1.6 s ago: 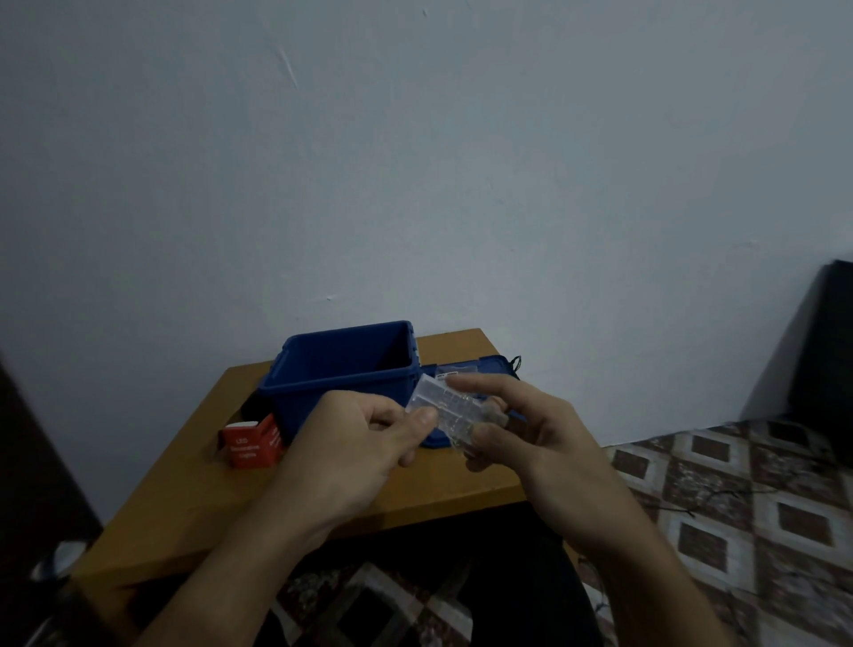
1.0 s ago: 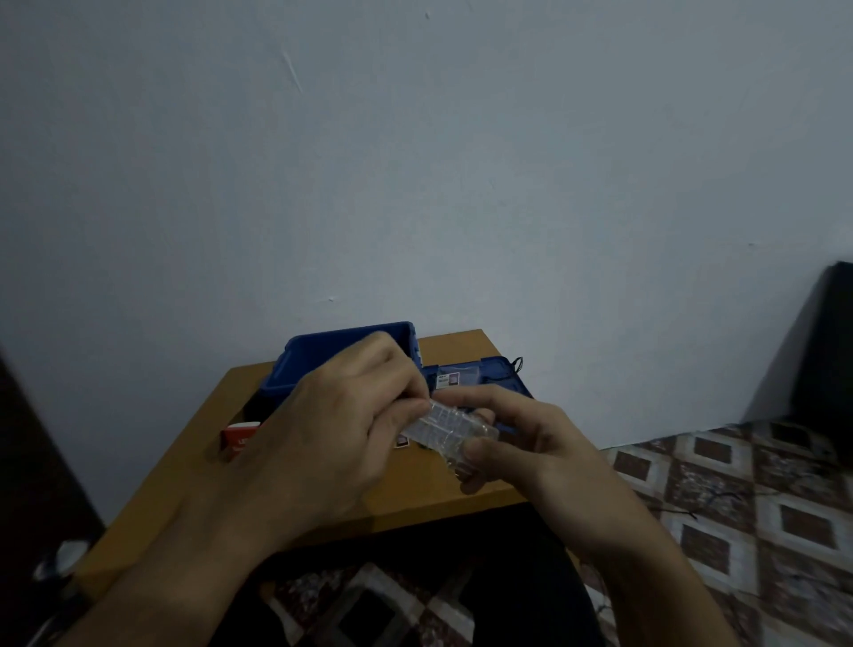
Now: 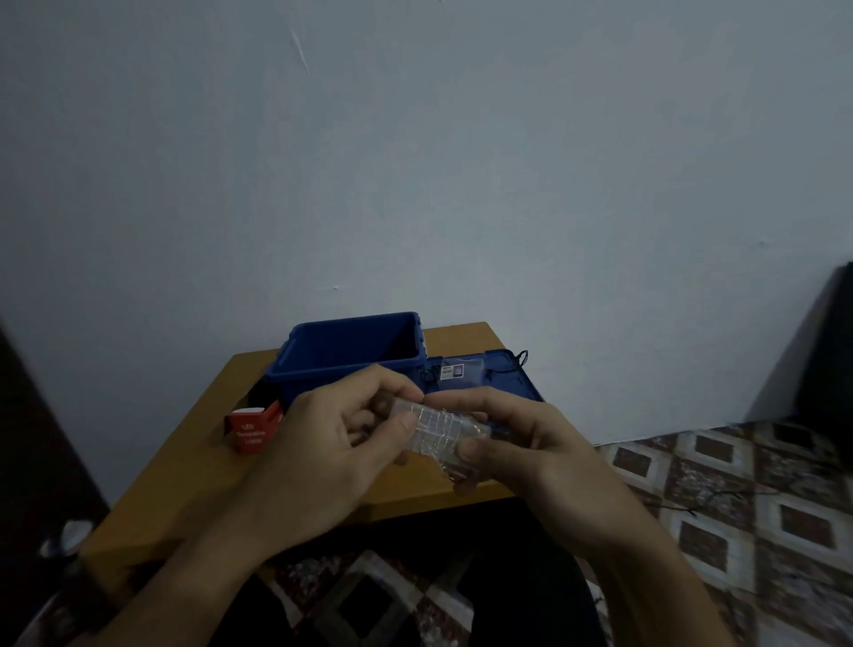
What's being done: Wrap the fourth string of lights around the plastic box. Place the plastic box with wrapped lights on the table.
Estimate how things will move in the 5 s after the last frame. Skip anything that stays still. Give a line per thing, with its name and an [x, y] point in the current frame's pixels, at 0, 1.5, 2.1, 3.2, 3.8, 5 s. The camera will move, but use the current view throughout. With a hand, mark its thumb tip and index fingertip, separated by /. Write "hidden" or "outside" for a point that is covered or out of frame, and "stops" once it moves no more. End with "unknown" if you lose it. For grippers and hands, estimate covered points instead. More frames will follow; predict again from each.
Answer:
clear plastic battery box with wrapped lights: [441, 432] [487, 361] [491, 355] [428, 424] [390, 421] [379, 442]
clear plastic pouch with label: [462, 370] hidden [461, 370] [395, 432] [383, 450] [380, 452]
left hand: [410, 415]/[426, 402] [473, 323]/[469, 341] [460, 334]/[469, 342] [379, 438]/[378, 421] [367, 453]/[372, 429] [367, 457]/[374, 430]
right hand: [458, 444]/[425, 410] [492, 360]/[488, 352] [493, 356]/[492, 347] [429, 424]/[427, 415] [391, 423]/[380, 407] [390, 447]/[375, 430]

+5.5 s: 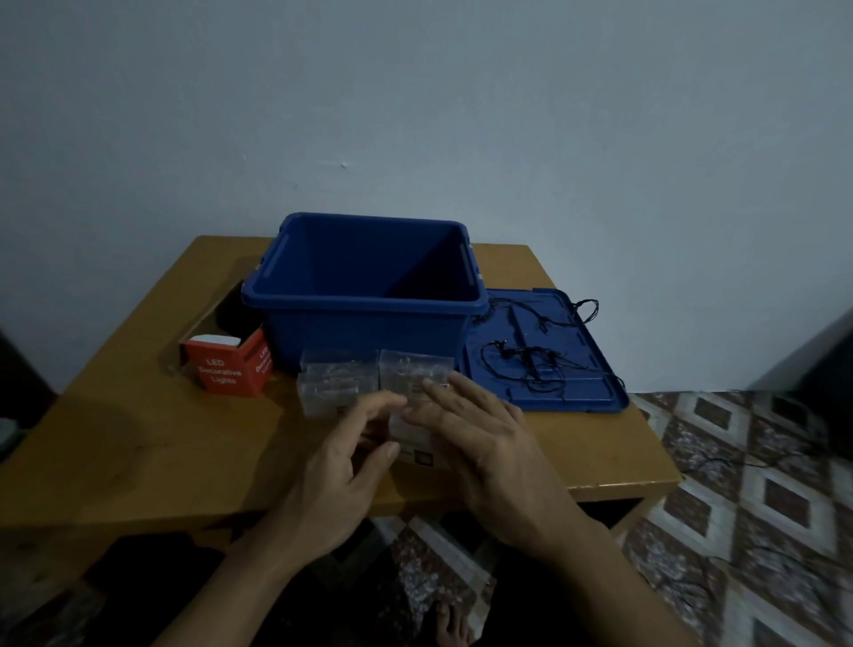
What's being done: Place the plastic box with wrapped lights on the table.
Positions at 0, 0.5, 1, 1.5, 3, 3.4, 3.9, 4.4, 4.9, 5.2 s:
clear plastic battery box with wrapped lights: [416, 427] [420, 443] [426, 446] [417, 439] [413, 437] [414, 438] [423, 415] [417, 403] [413, 397] [413, 397]
clear plastic pouch with label: [417, 440] [420, 442] [426, 444] [415, 437] [413, 435] [414, 437] [423, 413] [417, 400] [412, 394] [412, 394]
left hand: [396, 441]/[410, 402] [397, 441]/[411, 426] [405, 444]/[418, 440] [389, 435]/[391, 412] [396, 412]/[384, 421] [378, 417]/[381, 422] [378, 414]/[391, 403] [370, 423]/[383, 402] [378, 426]/[391, 437] [402, 435]/[381, 465]
right hand: [435, 436]/[405, 405] [439, 458]/[443, 437] [443, 450]/[444, 447] [459, 410]/[453, 406] [440, 418]/[438, 413] [447, 415]/[442, 416] [469, 396]/[461, 404] [458, 405]/[456, 395] [450, 416]/[452, 403] [457, 423]/[461, 418]

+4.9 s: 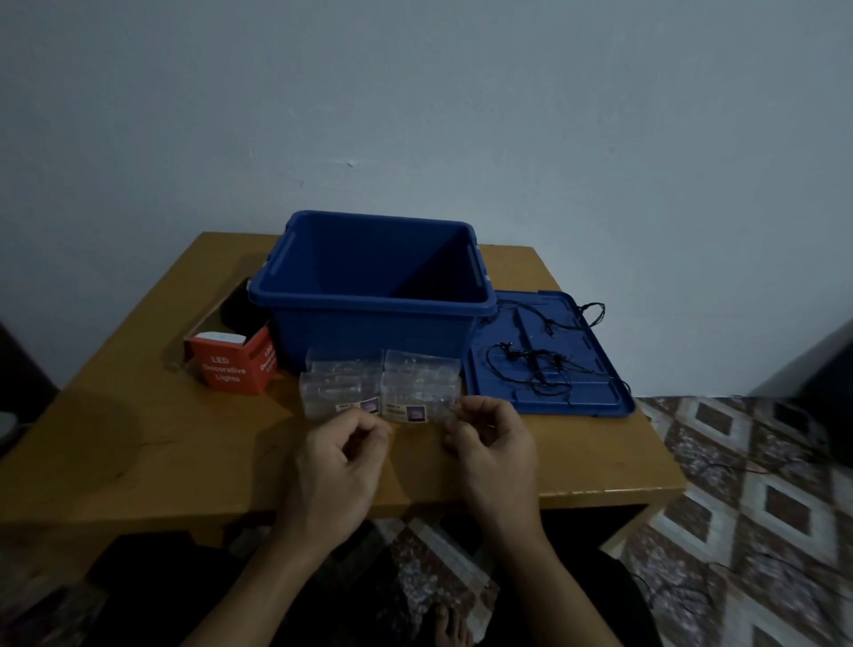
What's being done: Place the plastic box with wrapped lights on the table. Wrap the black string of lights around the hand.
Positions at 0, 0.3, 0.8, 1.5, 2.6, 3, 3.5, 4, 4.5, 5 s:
black string of lights: [536, 364] [536, 364] [536, 364] [563, 365] [548, 572] [587, 581] [572, 560] [609, 585] [614, 551] [591, 511]
left hand: [383, 427]/[397, 439] [407, 437]/[386, 467] [526, 367]/[535, 380] [519, 372]/[527, 369] [636, 469]/[626, 494] [676, 468]/[676, 488] [643, 425]/[648, 457] [735, 472]/[730, 499] [661, 520]/[652, 558] [701, 471]/[686, 529]
right hand: [455, 419]/[458, 406] [463, 425]/[467, 421] [596, 371]/[579, 356] [599, 366]/[601, 374] [738, 508]/[709, 481] [714, 530]/[707, 545] outside/[842, 492] [787, 538]/[738, 483] outside/[833, 495] [759, 516]/[716, 525]

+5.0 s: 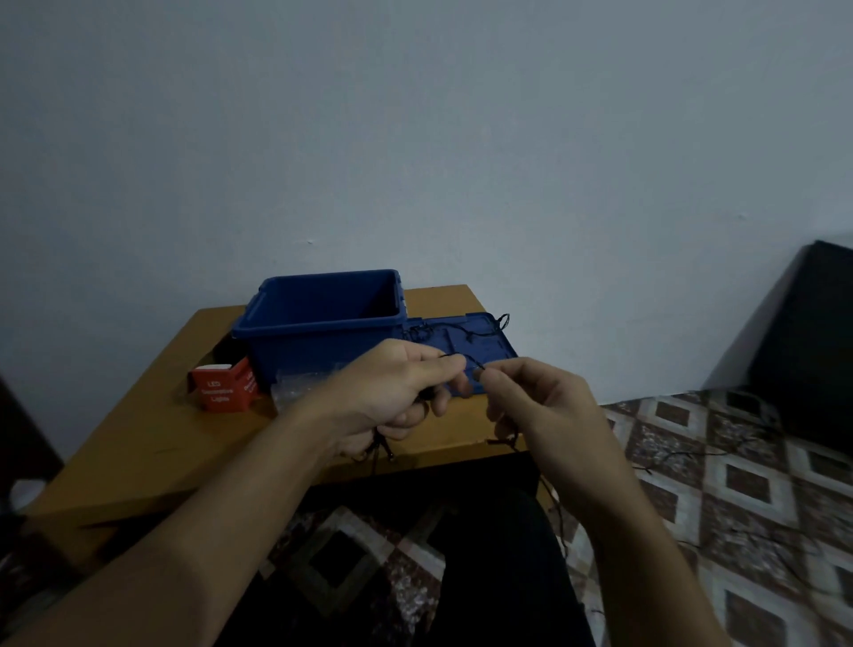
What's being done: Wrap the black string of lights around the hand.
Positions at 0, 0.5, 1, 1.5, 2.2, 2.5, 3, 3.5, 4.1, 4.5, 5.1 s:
black string of lights: [421, 398] [428, 416] [437, 416] [439, 406] [438, 324] [433, 332] [426, 338] [430, 396] [449, 396] [462, 385] [470, 368]
left hand: [465, 359]/[466, 394] [480, 391]/[477, 401] [450, 413]/[473, 420] [490, 397]/[448, 419] [459, 286]/[479, 275] [440, 317]/[461, 276] [435, 276]/[468, 298] [463, 320]/[485, 370] [496, 328]/[488, 431] [515, 344]/[450, 400] [491, 293]/[524, 336]
right hand: [487, 372]/[472, 383] [520, 346]/[504, 361] [518, 344]/[502, 354] [524, 347]/[504, 352] [462, 397]/[448, 415] [463, 393]/[454, 422] [479, 378]/[477, 423] [492, 372]/[490, 404] [490, 365]/[484, 382] [501, 356]/[491, 369] [478, 388]/[467, 409]

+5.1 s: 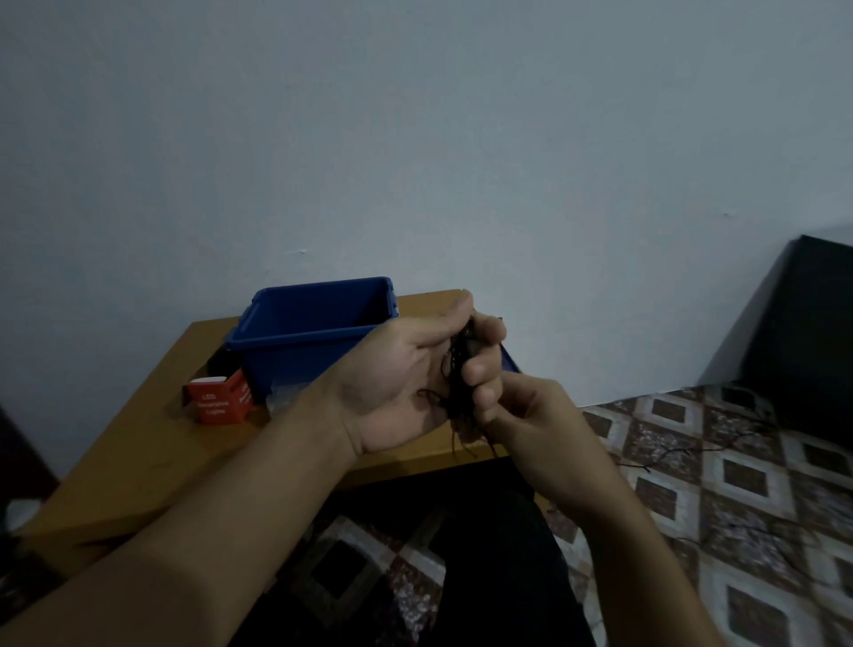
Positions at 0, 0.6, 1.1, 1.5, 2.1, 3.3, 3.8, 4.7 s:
black string of lights: [460, 374] [438, 338] [427, 334] [431, 324] [453, 379] [445, 368] [451, 350] [433, 333]
left hand: [477, 299]/[510, 340] [448, 291]/[480, 279] [436, 292]/[460, 277] [450, 338]/[475, 349] [479, 306]/[481, 422] [473, 303]/[437, 382] [467, 305]/[523, 301] [428, 269]/[476, 282]
right hand: [469, 392]/[459, 414] [463, 403]/[448, 388] [458, 414]/[447, 414] [469, 395]/[481, 425] [506, 371]/[532, 403] [491, 367]/[471, 384] [472, 398]/[462, 402] [468, 411]/[461, 436]

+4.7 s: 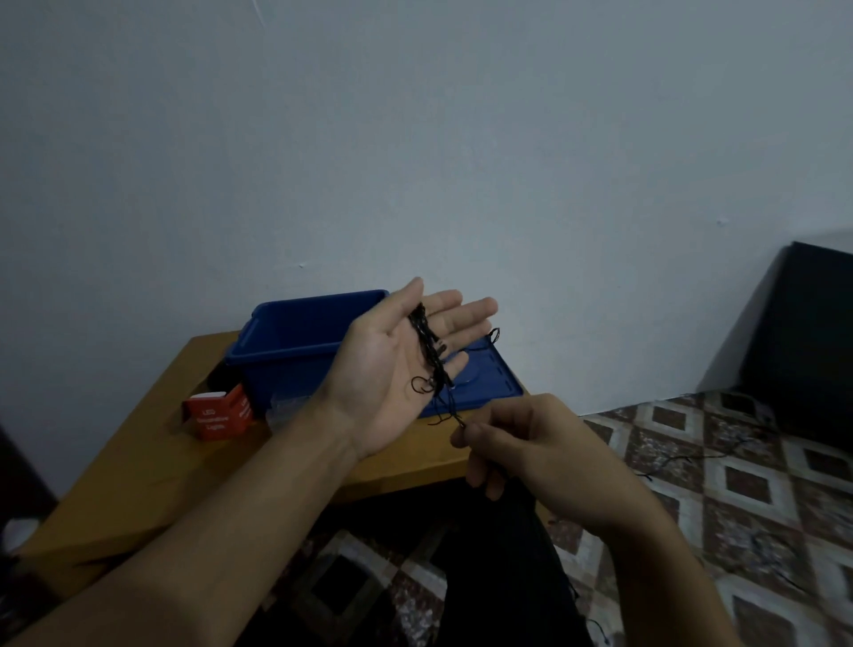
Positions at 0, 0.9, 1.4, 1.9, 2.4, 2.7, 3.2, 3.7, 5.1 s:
black string of lights: [429, 347] [446, 402] [452, 414] [455, 398] [445, 360] [440, 346] [431, 340] [431, 337] [462, 427]
left hand: [424, 284]/[471, 296] [459, 316]/[482, 361] [482, 328]/[485, 454] [486, 336]/[461, 421] [446, 278]/[504, 342] [432, 274]/[497, 300] [428, 273]/[465, 275] [403, 247]/[419, 273] [486, 333]/[512, 480]
right hand: [465, 424]/[459, 448] [494, 388]/[503, 414] [501, 373]/[491, 392] [493, 376]/[486, 397] [480, 398]/[475, 399] [479, 408]/[469, 396] [470, 417]/[461, 425] [465, 423]/[478, 457] [504, 367]/[504, 391]

